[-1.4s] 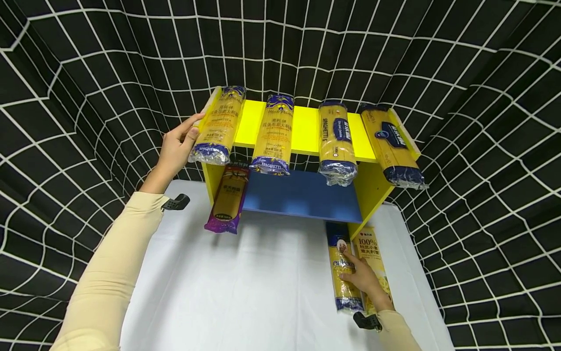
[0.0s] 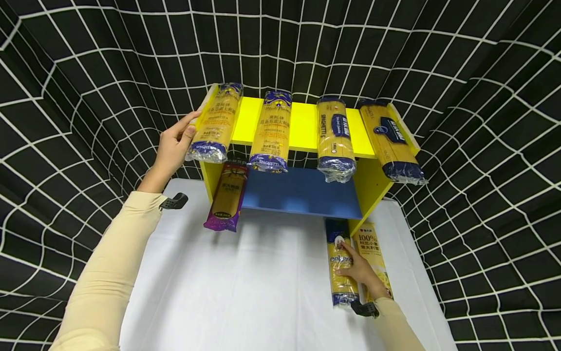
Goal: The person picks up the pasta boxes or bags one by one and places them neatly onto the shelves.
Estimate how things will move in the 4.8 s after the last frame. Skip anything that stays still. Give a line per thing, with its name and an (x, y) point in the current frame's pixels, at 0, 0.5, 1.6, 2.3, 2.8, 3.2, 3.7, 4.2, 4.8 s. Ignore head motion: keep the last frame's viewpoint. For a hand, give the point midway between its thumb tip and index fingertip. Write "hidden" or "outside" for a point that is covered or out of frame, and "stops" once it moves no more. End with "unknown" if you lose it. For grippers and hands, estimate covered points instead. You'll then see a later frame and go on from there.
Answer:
blue and yellow Ankara spaghetti bag: (341, 263) (339, 262) (306, 264) (290, 265) (289, 256) (292, 242) (295, 232) (295, 227) (293, 225)
right hand: (345, 257) (345, 255) (313, 258) (298, 261) (297, 257) (299, 241) (304, 228) (302, 223) (302, 220)

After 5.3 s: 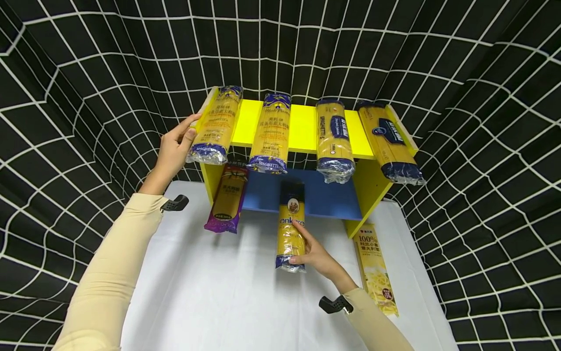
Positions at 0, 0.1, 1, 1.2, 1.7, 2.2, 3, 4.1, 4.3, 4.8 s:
blue and yellow Ankara spaghetti bag: (291, 227) (291, 227) (291, 226) (291, 226) (292, 226) (292, 224) (290, 215) (290, 205) stops
right hand: (297, 240) (296, 241) (296, 242) (296, 243) (299, 243) (298, 241) (296, 231) (296, 218) (295, 216) (295, 213)

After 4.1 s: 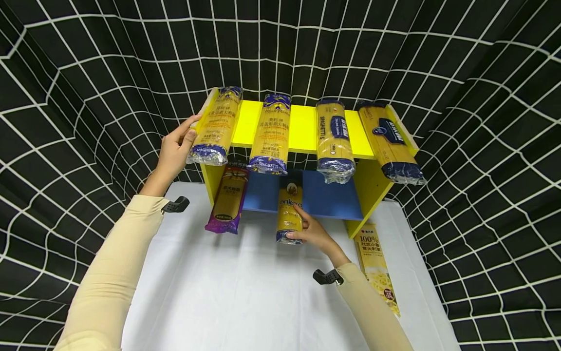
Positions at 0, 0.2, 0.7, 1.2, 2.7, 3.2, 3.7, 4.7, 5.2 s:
right hand: (296, 218) (296, 216) (296, 214) (296, 213) (359, 234) (383, 258) (380, 263) (375, 260) (374, 260)

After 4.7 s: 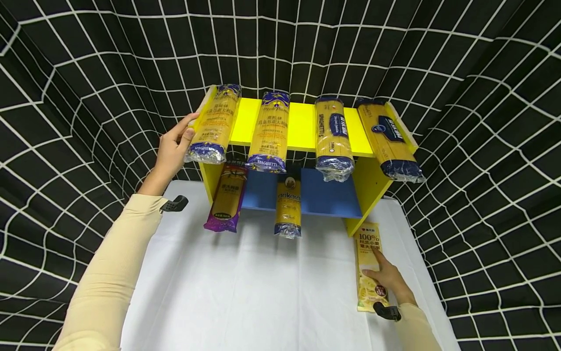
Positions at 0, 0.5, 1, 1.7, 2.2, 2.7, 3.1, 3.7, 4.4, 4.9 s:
pale yellow 100% durum pasta bag: (370, 265) (368, 265) (363, 265) (375, 259) (385, 244) (395, 233) (408, 219) (430, 200) (440, 185) (390, 186)
right hand: (375, 258) (373, 258) (369, 258) (382, 253) (392, 241) (400, 232) (410, 222) (431, 211) (433, 206) (388, 209)

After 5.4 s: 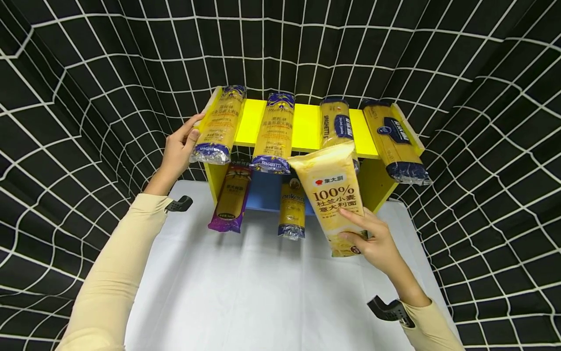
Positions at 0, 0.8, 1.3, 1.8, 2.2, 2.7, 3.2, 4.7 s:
pale yellow 100% durum pasta bag: (334, 201) (288, 227) (291, 228) (311, 223) (321, 222) (332, 222) (344, 218) (351, 221)
right hand: (345, 223) (313, 242) (309, 243) (320, 232) (329, 224) (339, 219) (351, 217) (361, 219)

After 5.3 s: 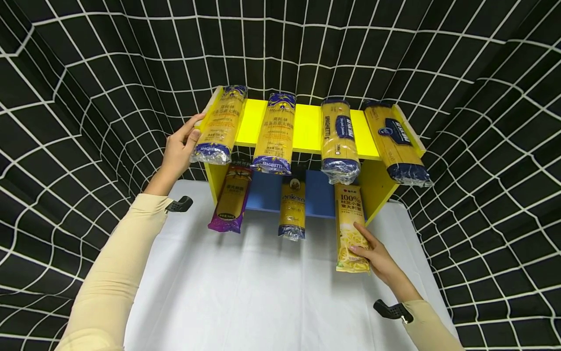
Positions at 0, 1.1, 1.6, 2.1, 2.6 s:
pale yellow 100% durum pasta bag: (351, 222) (349, 215) (349, 212) (352, 206) (354, 204)
right hand: (359, 235) (359, 237) (358, 232) (365, 226) (367, 224)

